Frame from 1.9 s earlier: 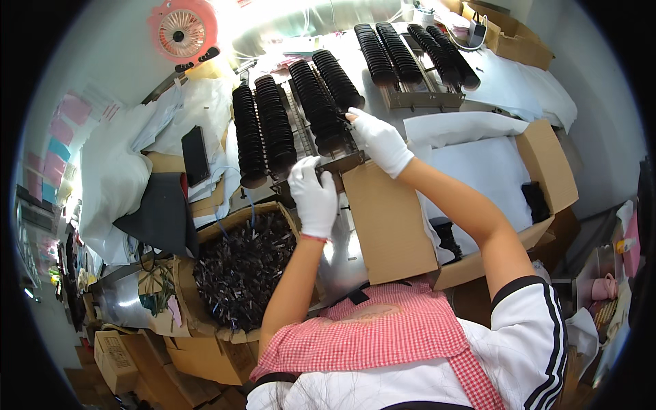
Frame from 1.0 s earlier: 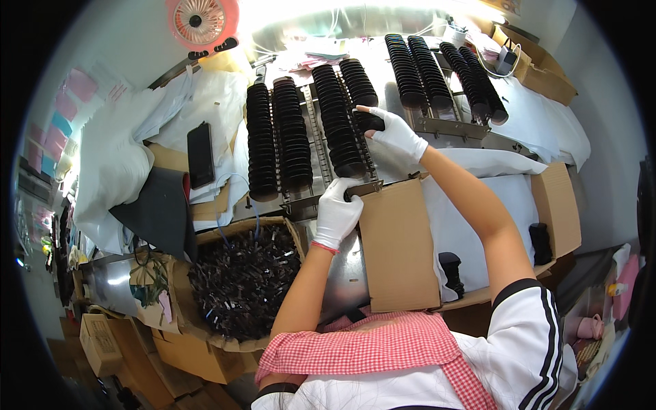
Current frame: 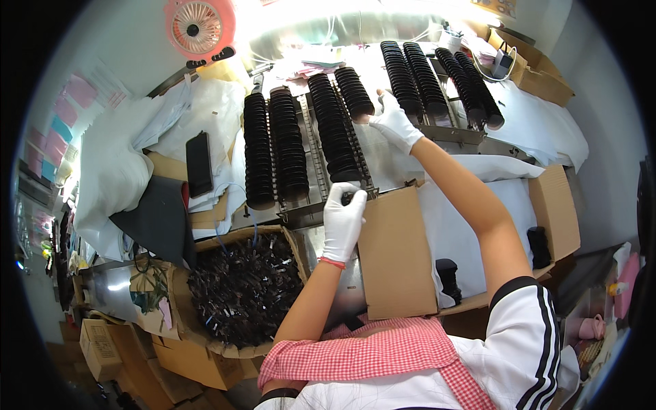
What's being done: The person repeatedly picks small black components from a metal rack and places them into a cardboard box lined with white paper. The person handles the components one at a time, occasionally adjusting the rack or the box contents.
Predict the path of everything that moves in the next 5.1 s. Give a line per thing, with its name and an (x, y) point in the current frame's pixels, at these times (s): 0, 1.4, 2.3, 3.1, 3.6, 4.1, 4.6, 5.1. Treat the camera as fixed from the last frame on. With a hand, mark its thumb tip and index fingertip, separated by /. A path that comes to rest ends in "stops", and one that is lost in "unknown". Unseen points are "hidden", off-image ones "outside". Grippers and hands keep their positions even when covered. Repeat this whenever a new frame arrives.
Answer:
stack of dark lenses: (348, 197) (350, 197) (323, 188) (225, 214) (313, 224) (334, 203) (340, 205) (432, 226)
left hand: (359, 190)/(359, 189) (363, 196)/(360, 189) (342, 184)/(338, 169) (240, 199)/(229, 201) (299, 203)/(309, 190) (348, 205)/(338, 185) (349, 202)/(341, 186) (412, 216)/(414, 194)
right hand: (360, 114)/(372, 92) (346, 99)/(354, 80) (352, 106)/(340, 97) (346, 183)/(332, 166) (316, 201)/(310, 162) (342, 84)/(342, 81) (344, 77)/(336, 71) (416, 242)/(421, 205)

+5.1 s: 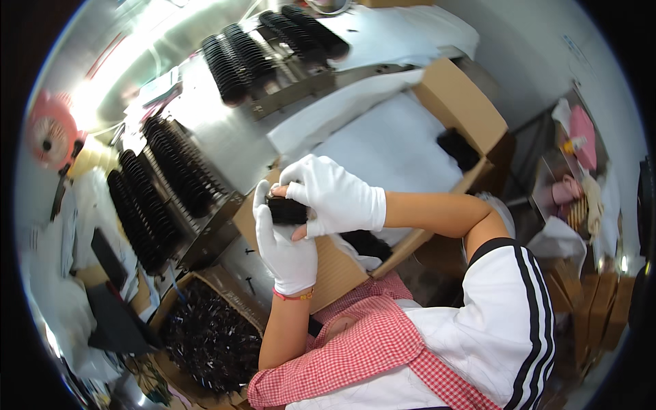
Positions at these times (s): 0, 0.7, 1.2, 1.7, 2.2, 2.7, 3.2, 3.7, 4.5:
blue eyeglass frame: (152, 302) (152, 302) (152, 302) (152, 302) (136, 323) (160, 342) (187, 342) (173, 360) (197, 336)
stack of dark lenses: (287, 210) (442, 136) stops
single dark lens: hidden hidden hidden hidden (111, 315) (158, 358) (204, 352) (244, 314) (342, 216)
left hand: (273, 205)/(268, 180) (264, 257)/(260, 235) (162, 267)/(150, 252) (163, 237)/(161, 230) (116, 312)/(105, 299) (162, 356)/(162, 357) (210, 350)/(207, 348) (190, 373)/(176, 364) (227, 350)/(223, 350)
right hand: (295, 227)/(279, 189) (436, 133)/(435, 127) (414, 122)/(411, 106) (325, 176)/(313, 168) (363, 221)/(355, 213) (346, 219)/(338, 208) (207, 353)/(206, 341) (209, 340)/(186, 330) (352, 217)/(350, 210)

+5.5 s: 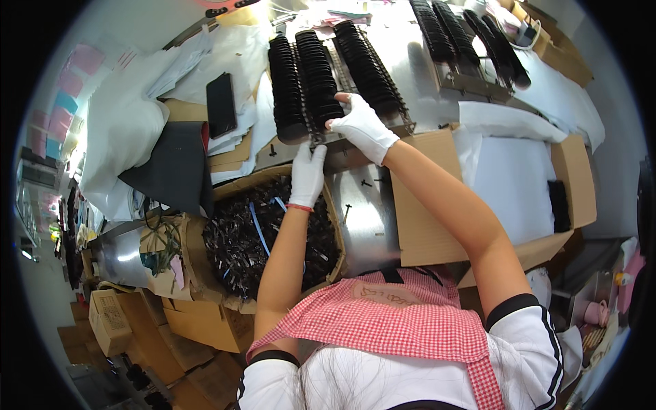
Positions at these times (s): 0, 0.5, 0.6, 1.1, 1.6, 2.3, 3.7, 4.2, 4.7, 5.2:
stack of dark lenses: (328, 116) (316, 136) (318, 140) (347, 178) (367, 144) hidden (393, 135) (357, 126) (377, 140) (379, 138)
left hand: (323, 145)/(311, 139) (329, 149)/(324, 142) (329, 149)/(323, 143) (347, 152)/(347, 155) (369, 150)/(365, 138) (378, 141)/(376, 135) (390, 140)/(389, 131) (363, 109)/(362, 109) (383, 142)/(379, 134) (385, 141)/(382, 133)
right hand: (329, 127)/(340, 98) (327, 133)/(314, 111) (325, 124)/(310, 106) (346, 109)/(356, 80) (322, 108)/(309, 86) (311, 92)/(301, 82) (329, 68)/(307, 56) (356, 99)/(349, 86) (315, 56)/(309, 42) (315, 58)/(299, 43)

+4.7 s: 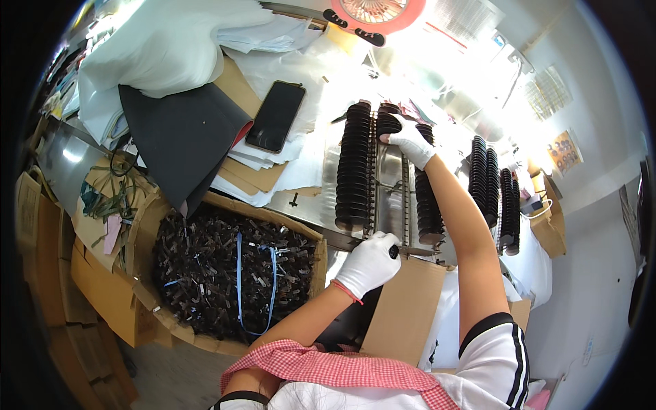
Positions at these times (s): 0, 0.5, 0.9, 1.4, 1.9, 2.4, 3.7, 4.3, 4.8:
stack of dark lenses: (394, 251) (395, 249) (387, 217) (366, 219) (356, 230) (377, 242) (495, 326) stops
stack of dark lenses: hidden hidden hidden hidden hidden hidden (334, 209) (341, 200) (364, 247)
left hand: (396, 254)/(394, 244) (397, 254)/(397, 244) (406, 223)/(397, 201) (385, 221)/(372, 200) (375, 236)/(362, 206) (375, 234)/(386, 208) (330, 214)/(331, 171) (348, 210)/(338, 208) (373, 264)/(358, 248)
right hand: (382, 136)/(382, 116) (380, 136)/(379, 114) (402, 154)/(395, 130) (392, 121)/(398, 105) (383, 115)/(374, 104) (395, 249)/(396, 218) (474, 302)/(481, 292) (370, 236)/(363, 237) (346, 265)/(369, 223)

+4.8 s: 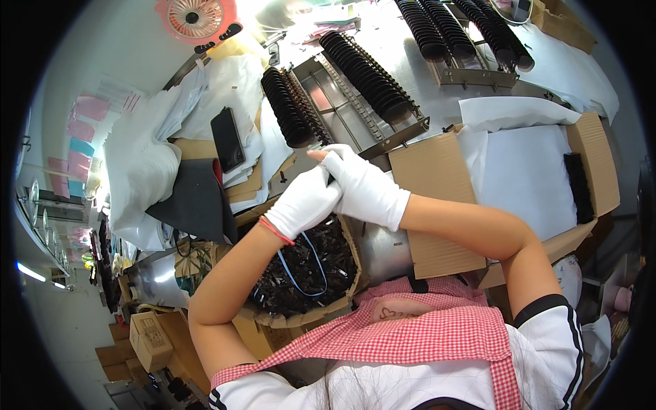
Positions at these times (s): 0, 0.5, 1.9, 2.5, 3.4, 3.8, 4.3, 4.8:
stack of dark lenses: (330, 176) (361, 153) (347, 142) (351, 140) (356, 143) (355, 152) (361, 128) (427, 198)
left hand: (346, 185)/(336, 179) (303, 137)/(278, 98) (285, 104)/(265, 86) (281, 99)/(277, 92) (282, 84)/(266, 62) (292, 85)/(288, 86) (289, 85)/(285, 82) (419, 162)/(434, 173)
right hand: (328, 201)/(314, 157) (365, 167)/(352, 157) (347, 153)/(335, 135) (353, 154)/(330, 132) (351, 152)/(338, 136) (359, 166)/(337, 149) (350, 139)/(348, 109) (420, 208)/(433, 162)

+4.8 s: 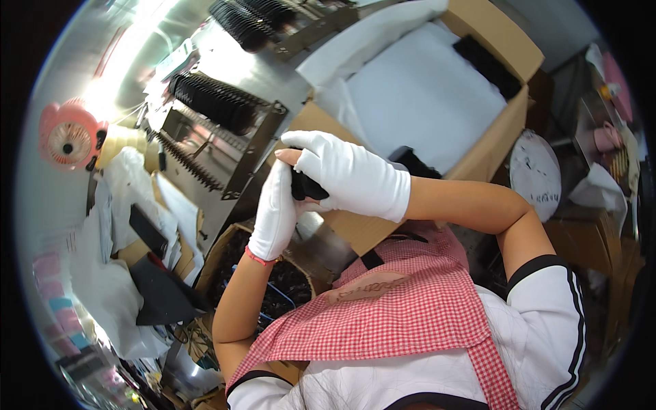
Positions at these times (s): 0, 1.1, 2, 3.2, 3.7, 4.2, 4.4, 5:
stack of dark lenses: (308, 184) (396, 157) hidden hidden hidden hidden hidden hidden
stack of dark lenses: hidden (244, 119) (245, 114) (237, 158) (238, 155) (222, 145) (222, 150) (226, 149)
left hand: (277, 158)/(307, 154) (402, 130)/(394, 133) (256, 110)/(231, 114) (225, 115)/(197, 110) (213, 117)/(203, 115) (211, 169)/(222, 164) (196, 111)/(177, 105) (201, 102)/(193, 101)
right hand: (310, 196)/(282, 152) (413, 119)/(401, 100) (272, 192)/(239, 163) (245, 170)/(226, 159) (244, 168)/(223, 155) (224, 162)/(210, 135) (229, 162)/(215, 144) (230, 159)/(218, 145)

